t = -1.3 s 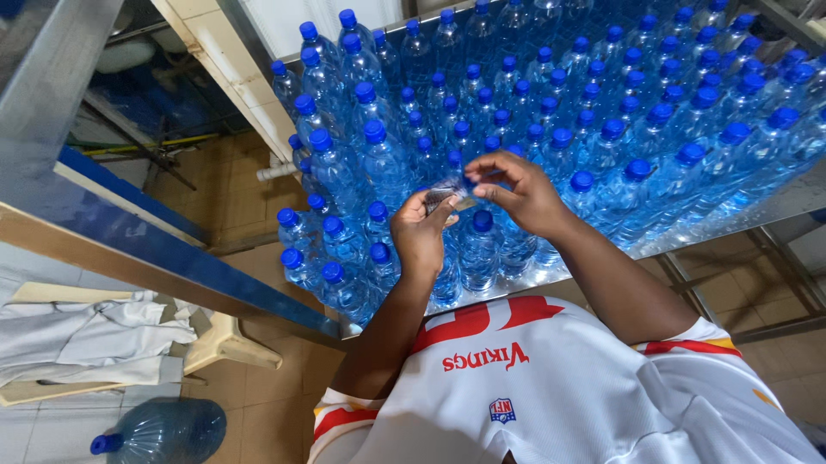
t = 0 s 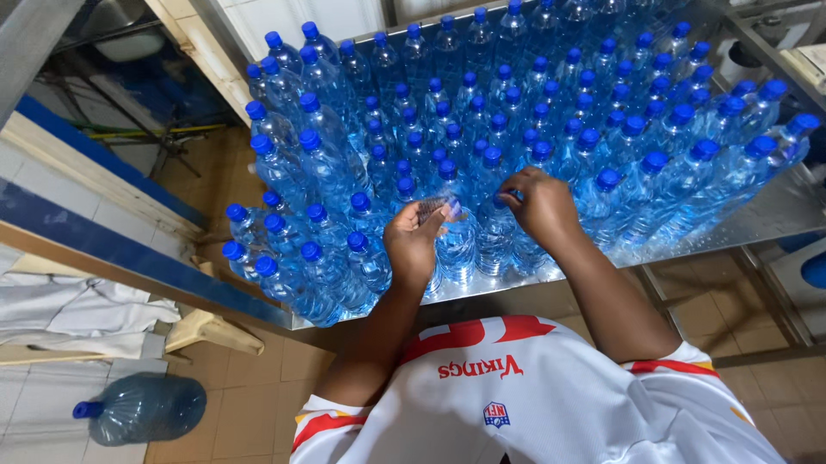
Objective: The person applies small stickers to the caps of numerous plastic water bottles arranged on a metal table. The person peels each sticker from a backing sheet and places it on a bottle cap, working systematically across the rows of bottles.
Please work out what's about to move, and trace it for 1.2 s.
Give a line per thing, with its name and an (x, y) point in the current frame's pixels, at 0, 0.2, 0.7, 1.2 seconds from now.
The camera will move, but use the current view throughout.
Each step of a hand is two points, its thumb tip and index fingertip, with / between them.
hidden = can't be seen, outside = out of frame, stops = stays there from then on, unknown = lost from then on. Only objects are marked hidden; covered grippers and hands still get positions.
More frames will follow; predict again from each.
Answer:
clear plastic sticker strip: (436, 209) (439, 215) (439, 216) (443, 232)
left hand: (446, 207)/(441, 204) (449, 214)/(442, 210) (452, 217)/(446, 211) (454, 233)/(451, 223)
right hand: (498, 196)/(501, 192) (500, 194)/(499, 192) (502, 217)/(495, 193) (464, 224)/(467, 216)

